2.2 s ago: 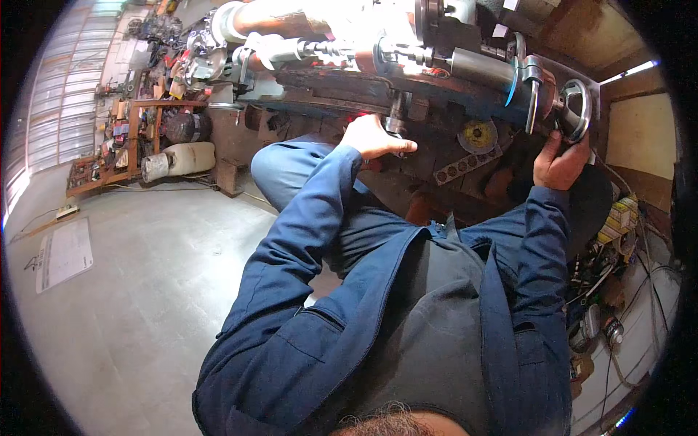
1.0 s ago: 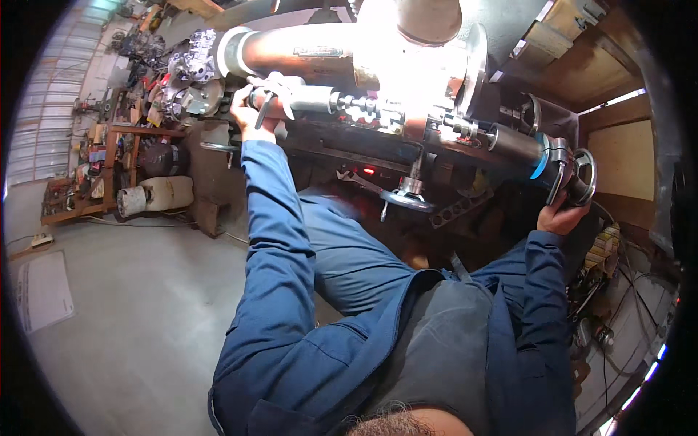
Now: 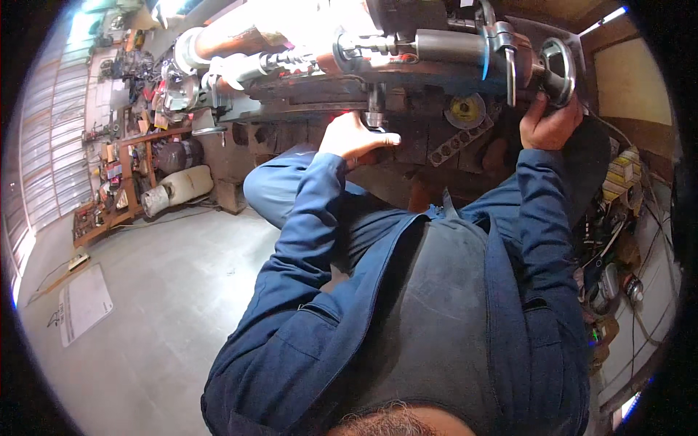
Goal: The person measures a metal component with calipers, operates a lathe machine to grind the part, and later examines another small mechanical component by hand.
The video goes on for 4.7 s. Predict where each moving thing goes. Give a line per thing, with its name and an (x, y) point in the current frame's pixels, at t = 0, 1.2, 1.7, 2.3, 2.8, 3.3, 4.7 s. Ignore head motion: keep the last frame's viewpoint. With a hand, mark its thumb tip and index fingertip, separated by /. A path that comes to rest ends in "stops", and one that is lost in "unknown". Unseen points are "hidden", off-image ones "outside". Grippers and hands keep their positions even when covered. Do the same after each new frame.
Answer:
green digital caliper: hidden hidden hidden hidden (558, 306) (633, 348) (624, 101)
left hand: (394, 140)/(365, 135) (390, 141)/(366, 137) (375, 125)/(351, 121) (180, 99)/(176, 99) (215, 69)/(213, 66) (237, 63)/(237, 56) (228, 63)/(220, 68)
right hand: (536, 90)/(566, 81) (531, 88)/(556, 79) (552, 125)/(586, 110) (566, 304)/(567, 307) (552, 307)/(557, 315) (623, 347)/(622, 353) (597, 114)/(618, 120)

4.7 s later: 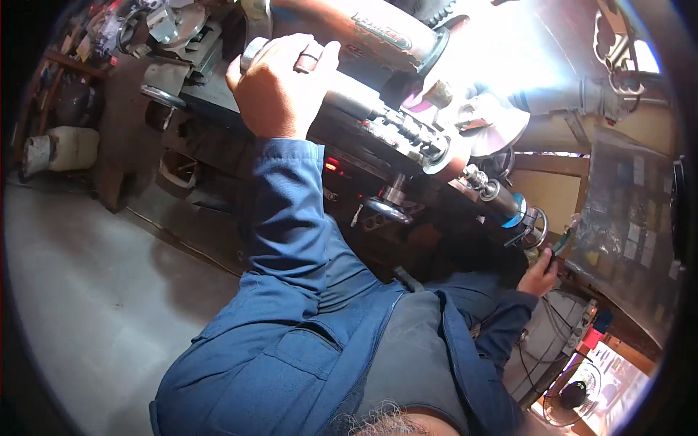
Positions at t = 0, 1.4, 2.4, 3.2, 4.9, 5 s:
green digital caliper: (561, 242) (434, 182) (425, 172) (427, 171) hidden (425, 168)
right hand: (544, 246)/(550, 248) (437, 214)/(406, 196) (431, 199)/(386, 213) (436, 198)/(391, 221) unknown

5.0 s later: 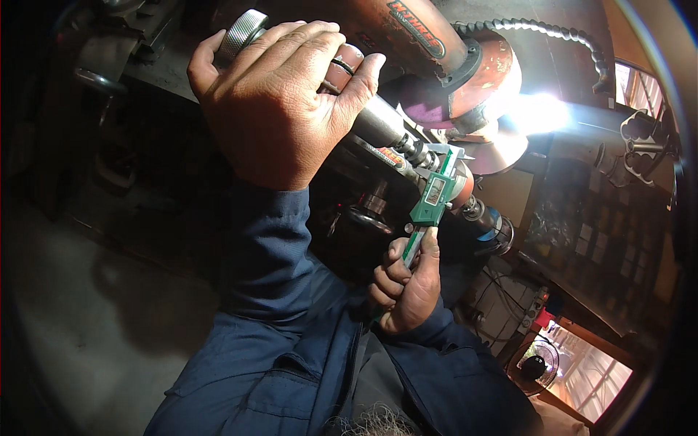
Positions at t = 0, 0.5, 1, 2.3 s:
green digital caliper: (434, 196) (430, 195) (528, 297) (413, 324)
left hand: (364, 55)/(338, 40) (362, 58)/(334, 37) (334, 39)/(329, 19) outside
right hand: (441, 226)/(395, 252) (437, 226)/(390, 251) (519, 308)/(490, 286) (408, 333)/(413, 332)

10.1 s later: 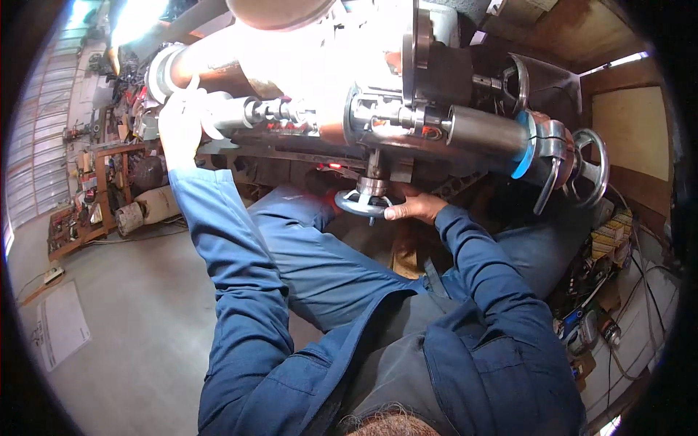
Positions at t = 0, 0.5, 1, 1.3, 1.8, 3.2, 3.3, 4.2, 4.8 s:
left hand: (196, 95)/(198, 84) (195, 103)/(195, 104) (194, 95)/(195, 100) (193, 95)/(192, 101) (194, 93)/(193, 93) (193, 93)/(193, 91) (193, 95)/(192, 94) (191, 100)/(193, 102) (193, 94)/(195, 99)
right hand: (385, 214)/(374, 182) (388, 223)/(374, 205) (387, 221)/(381, 219) (385, 224)/(376, 216) (382, 222)/(370, 203) (382, 224)/(366, 207) (381, 224)/(366, 208) (374, 226)/(360, 203) (384, 223)/(370, 198)

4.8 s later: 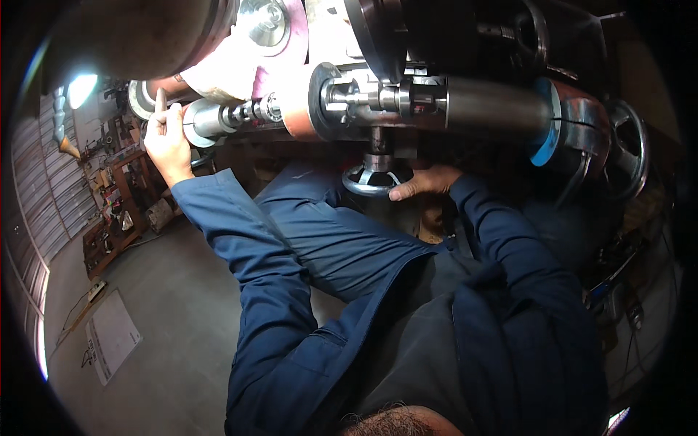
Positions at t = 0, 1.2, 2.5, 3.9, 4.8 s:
left hand: (175, 106)/(178, 110) (179, 94)/(161, 87) (178, 101)/(171, 91) (173, 109)/(179, 115) (174, 121)/(172, 113)
right hand: (393, 201)/(381, 169) (378, 189)/(374, 171) (635, 190)/(645, 144) (614, 187)/(639, 176) (630, 189)/(643, 162)

